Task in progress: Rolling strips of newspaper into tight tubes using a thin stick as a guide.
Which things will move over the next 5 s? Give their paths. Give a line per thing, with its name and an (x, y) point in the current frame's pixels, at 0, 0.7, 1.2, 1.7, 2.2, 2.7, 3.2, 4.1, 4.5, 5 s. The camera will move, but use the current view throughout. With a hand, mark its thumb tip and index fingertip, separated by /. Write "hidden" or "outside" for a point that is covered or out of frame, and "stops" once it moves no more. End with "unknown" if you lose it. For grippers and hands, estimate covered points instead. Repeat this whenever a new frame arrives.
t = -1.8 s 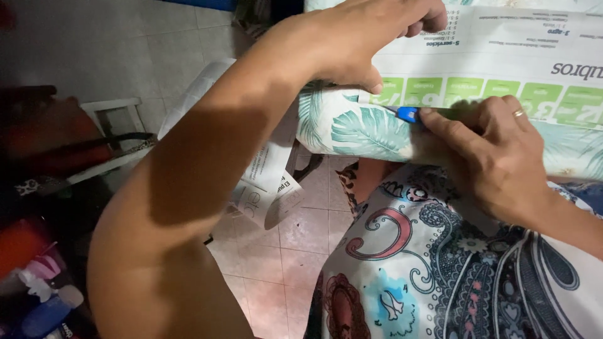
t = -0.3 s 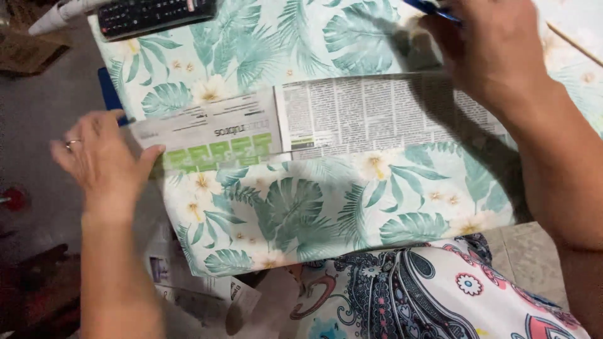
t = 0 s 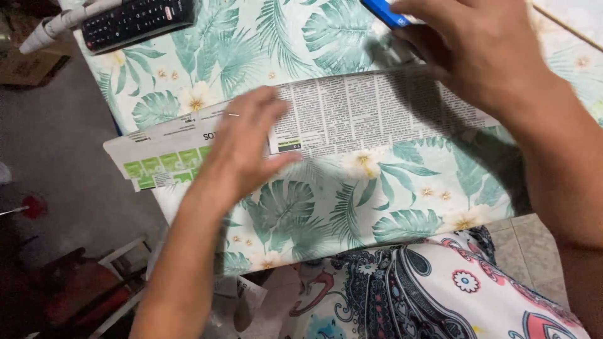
blue utility knife: (386, 13) (411, 33) (411, 33) (411, 33) (411, 33) hidden hidden hidden hidden hidden
newspaper strip with dense text and small green ads: (306, 118) (305, 123) (284, 202) (279, 212) (242, 220) (243, 207) (242, 210) (238, 201) (240, 201) (242, 204)
thin wooden stick: (568, 27) (568, 27) (568, 27) (568, 27) (568, 27) hidden hidden (432, 172) (427, 174) (423, 186)
left hand: (296, 157)/(284, 105) (272, 148)/(263, 83) (240, 229)/(245, 222) (213, 250)/(221, 241) (369, 220)/(376, 209) (381, 208)/(375, 200) (388, 215)/(347, 189) (369, 219)/(342, 181) (356, 215)/(353, 201) (357, 208)/(357, 205)
right hand: (413, 35)/(411, 12) (465, 69)/(486, 55) (432, 200)/(446, 193) (434, 210)/(427, 202) (393, 216)/(388, 209) outside unknown

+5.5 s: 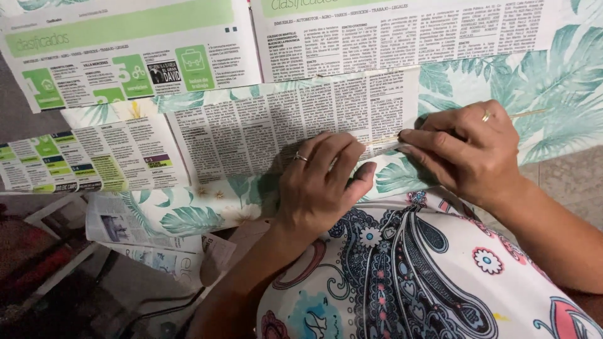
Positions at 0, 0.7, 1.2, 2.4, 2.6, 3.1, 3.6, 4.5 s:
thin wooden stick: (452, 127) (444, 129) (447, 131) (438, 129) (433, 127) (426, 123) (426, 124) (422, 129)
left hand: (371, 159)/(360, 149) (354, 160)/(349, 160) (361, 155)/(368, 153) (364, 149)/(363, 154) (368, 153)/(363, 157) (368, 154)/(363, 143) (365, 156)/(368, 145) (360, 163)/(338, 122)
right hand: (404, 147)/(407, 135) (406, 134)/(415, 137) (408, 133)/(416, 138) (390, 137)/(404, 129) (391, 135)/(408, 133) (379, 152)/(386, 145) (405, 151)/(420, 133) (367, 189)/(372, 144)

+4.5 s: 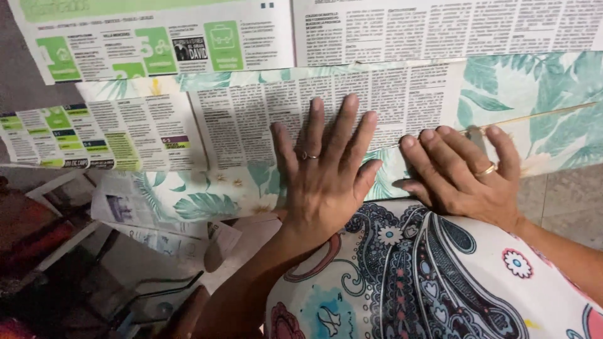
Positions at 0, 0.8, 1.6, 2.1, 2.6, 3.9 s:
newspaper strip with dense text and small green ads: (226, 125) (233, 124) (233, 125) (236, 113) (238, 115) (222, 122)
thin wooden stick: (485, 126) (476, 126) (476, 117) (456, 120) (433, 124) (452, 112)
left hand: (387, 159)/(372, 114) (377, 154)/(385, 135) (394, 170)/(403, 128) (399, 156)/(393, 117) (399, 159)/(395, 122) (348, 123)/(296, 79)
right hand: (396, 186)/(405, 139) (394, 185)/(403, 138) (535, 111)/(542, 91) unknown

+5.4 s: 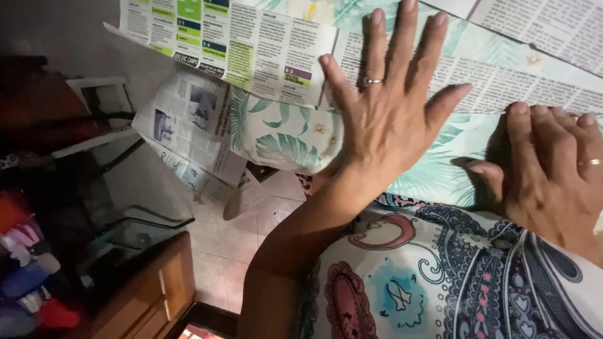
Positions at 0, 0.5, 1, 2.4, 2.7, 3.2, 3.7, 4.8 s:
newspaper strip with dense text and small green ads: (344, 68) (348, 66) (352, 66) (348, 56) (349, 56) (397, 67) (332, 35) (304, 90)
left hand: (477, 88)/(439, 17) (333, 115)/(319, 98) (317, 106)/(308, 100) (309, 107)/(304, 69) (319, 103)/(315, 67) (364, 61)/(359, 88) (348, 66)/(346, 40) (274, 110)/(273, 96)
right hand: (478, 171)/(521, 103) (468, 160)/(522, 99) (475, 162)/(514, 104) (473, 133)/(520, 68) (465, 132)/(518, 68) (487, 121)/(500, 78) (463, 131)/(479, 108) outside

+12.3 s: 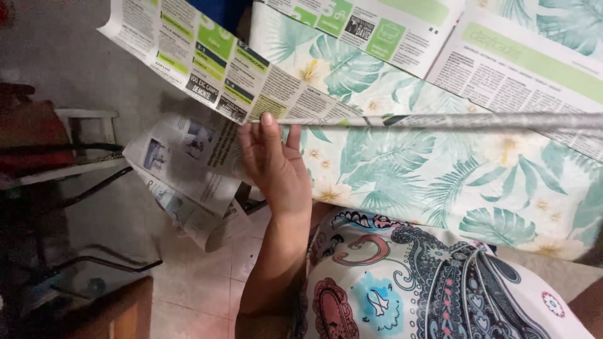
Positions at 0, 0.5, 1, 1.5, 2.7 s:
newspaper strip with dense text and small green ads: (320, 111) (310, 114) (332, 131) (284, 133) (286, 147)
left hand: (265, 121)/(258, 124) (263, 113)/(207, 108) (329, 135)/(332, 127) (320, 136)/(329, 126) (327, 154)/(343, 161)

